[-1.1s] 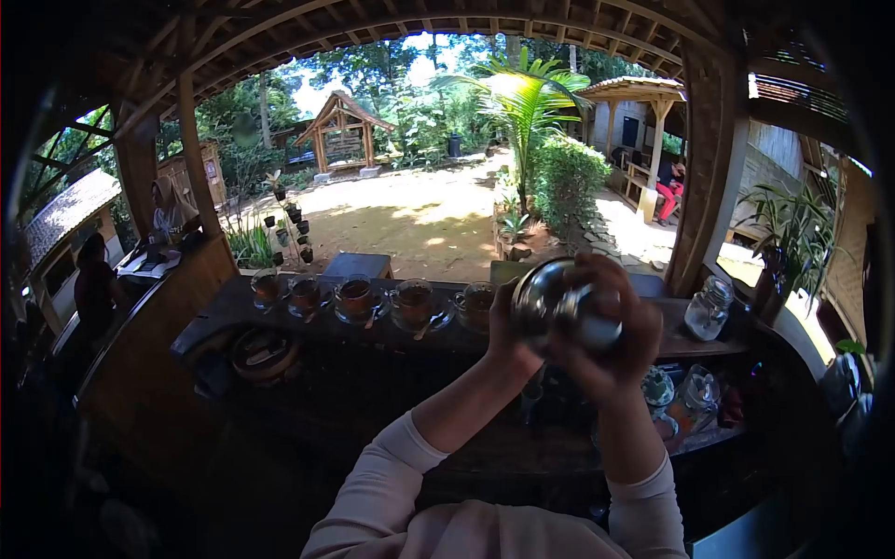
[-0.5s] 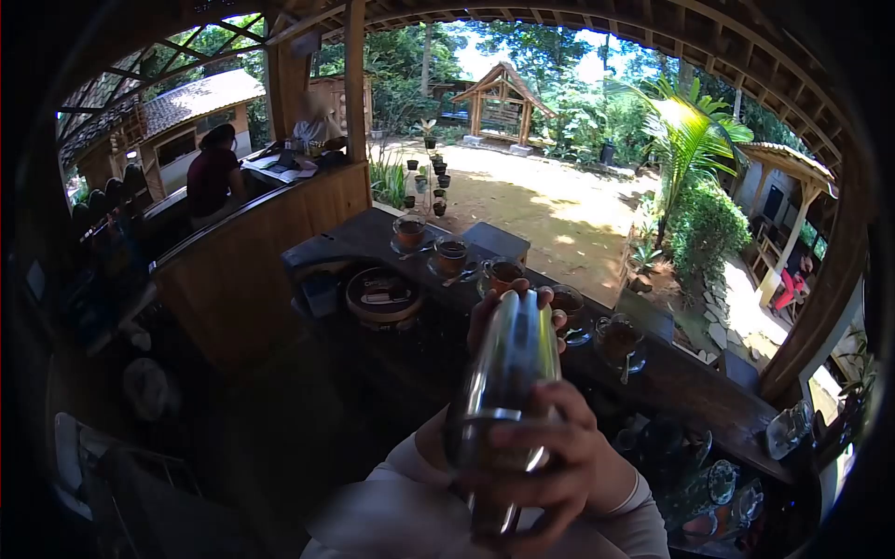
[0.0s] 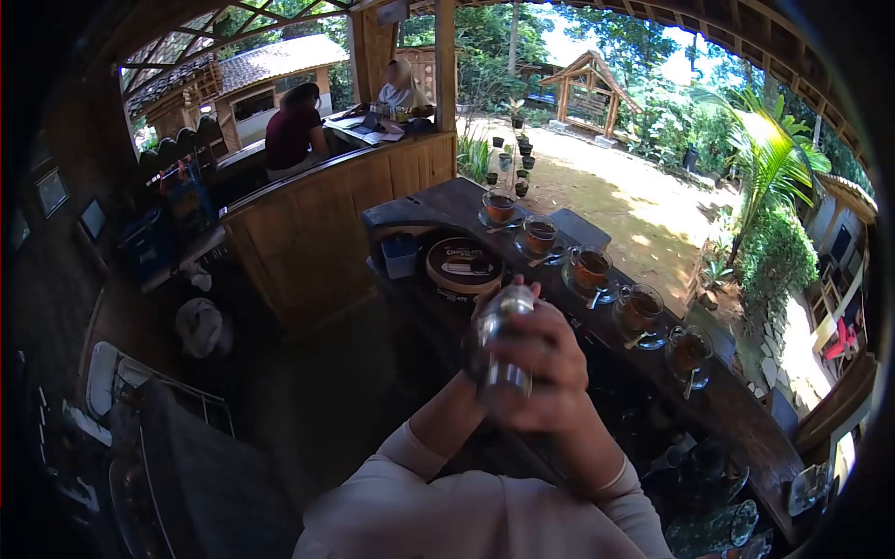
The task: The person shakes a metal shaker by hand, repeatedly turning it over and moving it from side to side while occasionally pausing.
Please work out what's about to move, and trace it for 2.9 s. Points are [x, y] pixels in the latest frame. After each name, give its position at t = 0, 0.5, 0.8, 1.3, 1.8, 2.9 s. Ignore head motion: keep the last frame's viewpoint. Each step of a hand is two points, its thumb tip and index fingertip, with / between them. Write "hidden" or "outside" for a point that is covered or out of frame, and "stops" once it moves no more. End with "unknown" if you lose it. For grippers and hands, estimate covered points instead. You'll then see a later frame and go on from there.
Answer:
stainless steel cocktail shaker: [503, 338] [476, 302] [479, 365] [535, 335] [590, 295] [671, 387]
left hand: [499, 297]/[522, 287] [471, 287]/[488, 268] [479, 268]/[509, 264] [528, 273]/[552, 272] [567, 281]/[593, 277] [679, 322]/[700, 320]
right hand: [493, 390]/[498, 389] [465, 333]/[477, 298] [461, 449]/[448, 470] [519, 402]/[520, 383] [590, 310]/[611, 281] [644, 441]/[651, 447]

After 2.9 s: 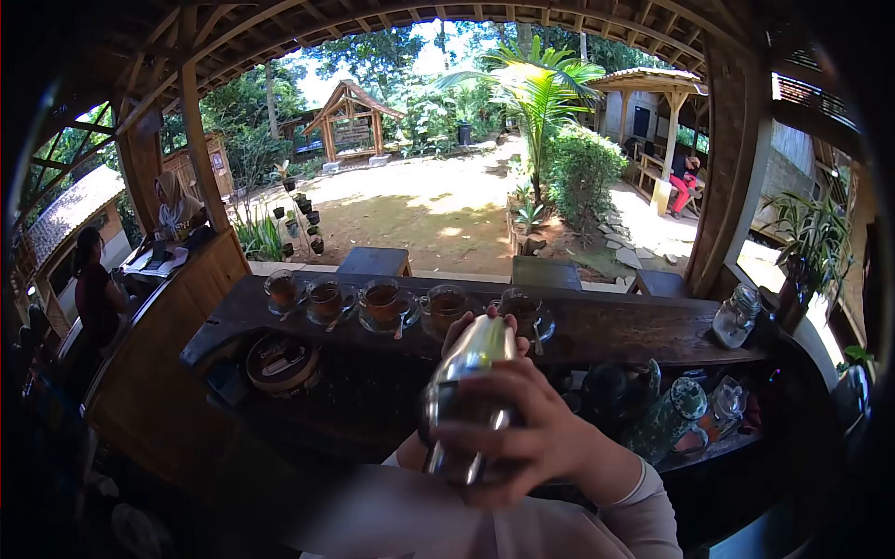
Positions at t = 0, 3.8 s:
stainless steel cocktail shaker: [473, 394] [441, 306]
left hand: [461, 319]/[479, 307] [433, 334]/[458, 325]
right hand: [470, 460]/[453, 483] [427, 346]/[436, 275]

